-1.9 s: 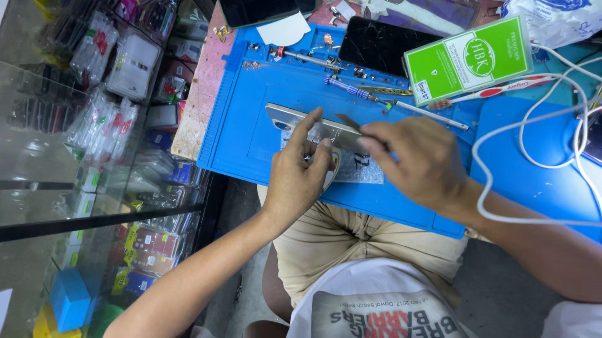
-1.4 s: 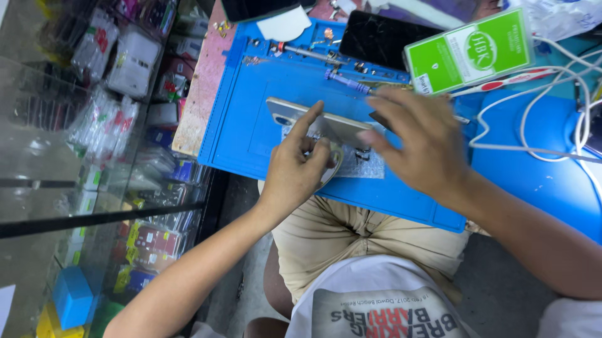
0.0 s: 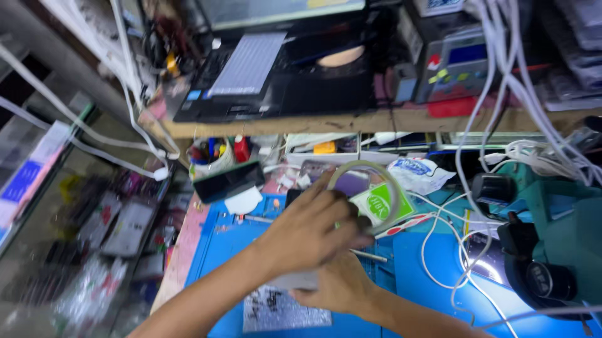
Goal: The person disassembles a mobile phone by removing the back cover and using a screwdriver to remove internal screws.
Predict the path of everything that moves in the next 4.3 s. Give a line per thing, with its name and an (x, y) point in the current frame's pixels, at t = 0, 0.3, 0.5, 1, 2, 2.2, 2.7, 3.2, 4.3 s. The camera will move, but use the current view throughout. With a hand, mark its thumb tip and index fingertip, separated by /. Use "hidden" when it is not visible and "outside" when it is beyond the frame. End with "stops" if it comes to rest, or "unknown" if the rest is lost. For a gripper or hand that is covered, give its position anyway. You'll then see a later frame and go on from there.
silver phone with taped screen: (296, 279) (319, 246) (362, 221) (353, 263) (355, 271) (353, 270) (355, 269) (350, 278) (358, 283)
right hand: (295, 293)/(298, 249) (346, 259)/(325, 245) (393, 227)/(352, 229) (379, 256)/(337, 255) (378, 260)/(338, 259) (375, 259)/(336, 258) (375, 260)/(338, 256) (380, 274)/(335, 273) (390, 284)/(341, 278)

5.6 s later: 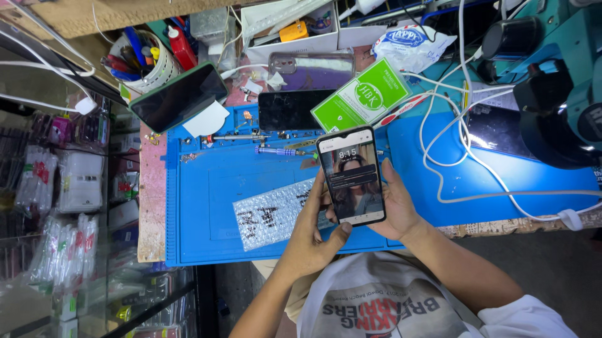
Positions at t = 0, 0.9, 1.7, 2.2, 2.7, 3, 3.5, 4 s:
silver phone with taped screen: (352, 177) (342, 210) (328, 208) (322, 213) (321, 211) (322, 209) (326, 210) (334, 207)
dark phone with amber wallpaper: (497, 131) (497, 131) (522, 130) (461, 170) (446, 171) (448, 177) (485, 189) (586, 248)
white charging cable: (489, 174) (489, 174) (489, 174) (432, 215) (424, 219) (428, 227) (441, 234) (484, 244)
left hand: (346, 227)/(319, 169) (293, 194)/(348, 180) (289, 197)/(334, 181) (282, 201)/(328, 184) (282, 200)/(326, 183) (284, 197)/(328, 181) (288, 196)/(334, 181) (297, 194)/(342, 182)
right hand: (389, 158)/(337, 170) (534, 272)/(519, 259) (534, 167)/(573, 125) (468, 194)/(498, 150) (453, 196)/(473, 158) (460, 193)/(479, 162) (495, 198)/(500, 189) (584, 269)/(592, 255)

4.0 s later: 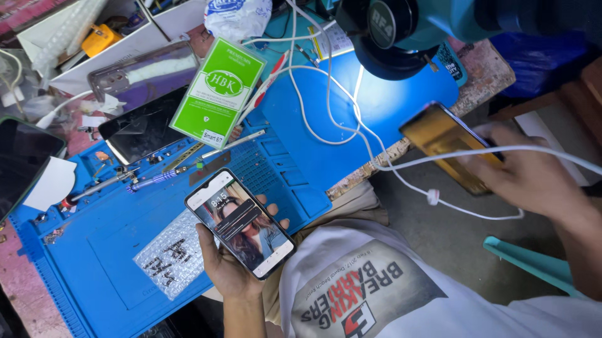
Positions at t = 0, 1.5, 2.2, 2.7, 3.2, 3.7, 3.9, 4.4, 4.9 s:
silver phone with taped screen: (240, 223) (233, 237) (219, 215) (210, 191) (180, 201) (163, 204) (168, 200) (182, 197) (180, 198)
dark phone with amber wallpaper: (451, 148) (270, 189) (235, 180) (235, 157) (190, 162) (174, 165) (177, 162) (192, 160) (187, 158)
white charging cable: (400, 178) (375, 136) (370, 138) (371, 148) (364, 147) (362, 147) (360, 146) stops
left hand: (194, 231)/(237, 195) (197, 247)/(225, 223) (182, 227)/(212, 197) (174, 214)/(194, 177) (147, 233)/(168, 193) (133, 239)/(143, 196) (135, 229)/(143, 188) (148, 225)/(156, 185) (149, 237)/(154, 190)
right hand: (456, 166)/(458, 152) (281, 190)/(276, 181) (247, 178)/(230, 173) (277, 205)/(274, 158) (254, 189)/(253, 170) (253, 184)/(255, 168) (251, 194)/(258, 179) (249, 196)/(257, 184) (260, 187)/(270, 192)

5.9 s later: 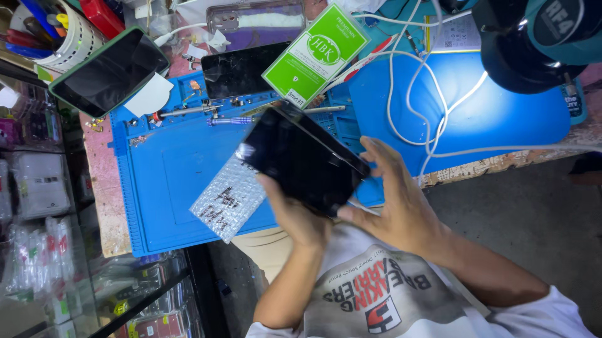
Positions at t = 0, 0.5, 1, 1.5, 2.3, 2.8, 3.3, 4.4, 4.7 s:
silver phone with taped screen: (299, 164) (501, 179) (592, 100) (542, 101) (483, 110) (483, 110) hidden hidden hidden
dark phone with amber wallpaper: (325, 139) (482, 144) (558, 108) (533, 114) (478, 128) (478, 128) hidden hidden hidden
white charging cable: (423, 169) (432, 178) (472, 165) (471, 148) (452, 128) stops
green HBK screen protector pack: (316, 56) (316, 56) (316, 56) (330, 41) (257, 192) (257, 174) (205, 126) (203, 68) (220, 77)
clear plastic sleeve: (316, 56) (316, 56) (316, 56) (330, 41) (257, 192) (257, 176) (204, 127) (203, 65) (217, 76)
left hand: (261, 178)/(287, 143) (486, 196)/(468, 153) (406, 170)/(425, 143) (326, 90)/(306, 24) (226, 242)/(268, 180) (283, 203)/(244, 171) (239, 143)/(193, 124) (219, 115)/(161, 66) (219, 118)/(181, 77)
right hand: (342, 212)/(371, 146) (490, 234)/(520, 159) (545, 144)/(560, 111) (518, 89)/(520, 57) (371, 251)/(367, 224) (301, 219)/(275, 175) (263, 139)/(250, 137) (233, 104)/(226, 90) (245, 90)/(226, 89)

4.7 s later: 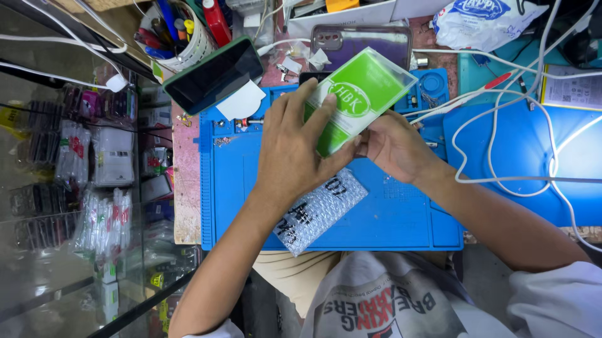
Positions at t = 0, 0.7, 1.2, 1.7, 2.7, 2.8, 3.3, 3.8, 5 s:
green HBK screen protector pack: (356, 100) (356, 107) (421, 108) (450, 116) (163, 94) (168, 92) (166, 62) (157, 72) hidden
clear plastic sleeve: (356, 100) (343, 100) (336, 102) (317, 147) (344, 173) (348, 169) (334, 175) (298, 194) (329, 185)
pink and green wipe sachets: hidden hidden hidden (335, 135) (320, 140) stops
left hand: (350, 142)/(330, 96) (347, 139)/(331, 111) (325, 144)/(309, 107) (331, 187)/(300, 145) (160, 143)/(138, 127) (160, 134)/(140, 116) (159, 109)/(131, 90) (144, 121)/(118, 94) unknown
right hand: (371, 117)/(351, 110) (351, 127)/(340, 121) (409, 127)/(402, 117) (437, 138)/(462, 107) (362, 182)/(362, 172) (367, 176)/(367, 169) (348, 179)/(343, 171) (291, 190)/(274, 177) (365, 177)/(357, 156)

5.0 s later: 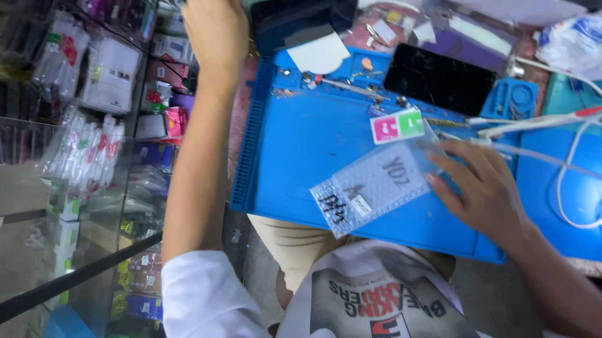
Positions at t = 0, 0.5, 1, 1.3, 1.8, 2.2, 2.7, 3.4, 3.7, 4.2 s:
clear plastic sleeve: (386, 178) (382, 202) (481, 333) (470, 246) hidden hidden hidden hidden hidden hidden
blue phone with cracked screen: (438, 80) (438, 80) (438, 80) (438, 80) (438, 80) (438, 80) (438, 80) (457, 63) (491, 45) (398, 101)
bubble wrap pouch marked Y02: (370, 191) (370, 191) (370, 191) (370, 191) (370, 191) (370, 191) (401, 175) (401, 163) stops
right hand: (431, 182)/(433, 157) (400, 223)/(393, 169) outside/(468, 306) (479, 260)/(485, 248) (435, 207)/(443, 201) (400, 252)/(404, 228) (421, 302)/(423, 294) (475, 241)/(496, 236) (503, 190)/(519, 176) (515, 97)/(527, 79)

